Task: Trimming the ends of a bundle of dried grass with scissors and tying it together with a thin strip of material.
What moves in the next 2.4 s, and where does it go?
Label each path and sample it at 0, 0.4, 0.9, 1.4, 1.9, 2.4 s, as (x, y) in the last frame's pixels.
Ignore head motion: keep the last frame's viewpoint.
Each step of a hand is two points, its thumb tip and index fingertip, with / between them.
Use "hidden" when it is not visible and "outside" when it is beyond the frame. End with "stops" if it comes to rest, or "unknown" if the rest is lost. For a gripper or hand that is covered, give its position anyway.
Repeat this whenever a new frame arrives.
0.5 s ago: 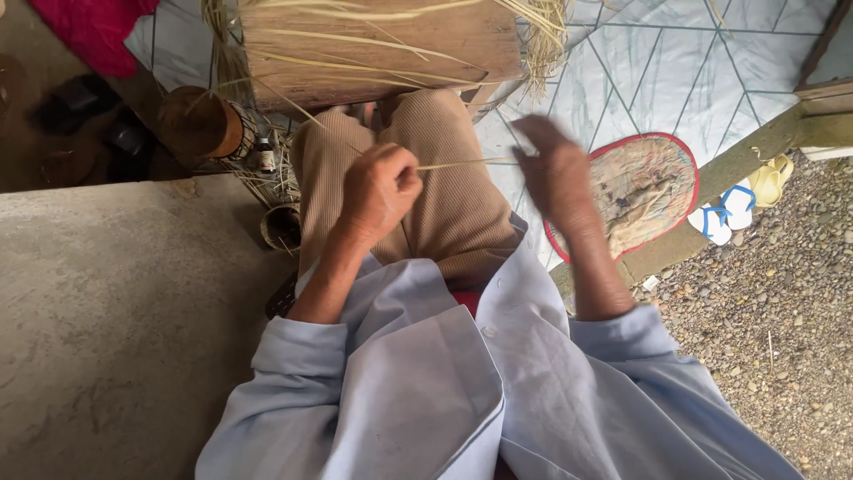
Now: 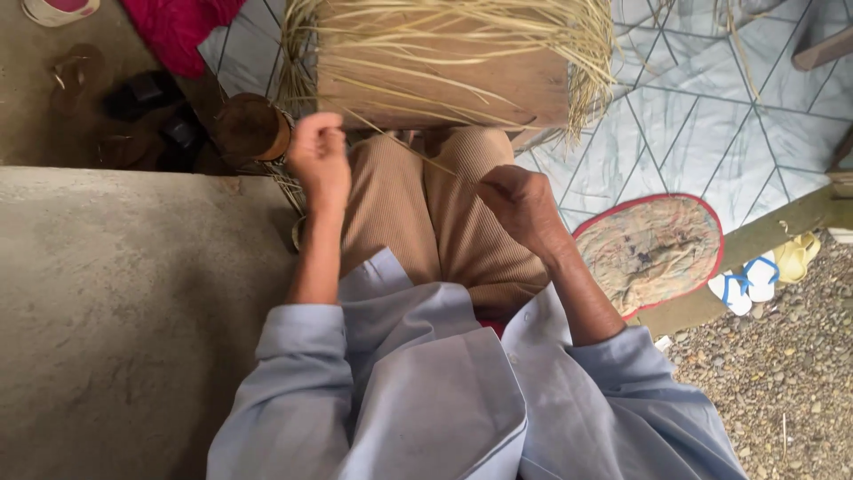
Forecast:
thin strip of dried grass: (426, 159) (385, 132) (414, 134) (456, 147) (508, 213) (504, 161)
left hand: (338, 133)/(341, 118) (250, 57)/(234, 63) (280, 7)/(287, 10) (397, 66)/(399, 29) (500, 219)/(504, 218) (326, 147)/(325, 149)
right hand: (481, 189)/(478, 188) (472, 177)/(469, 180) (494, 183)/(495, 184) (514, 192)/(506, 190) (544, 225)/(540, 231) (676, 188)/(672, 187)

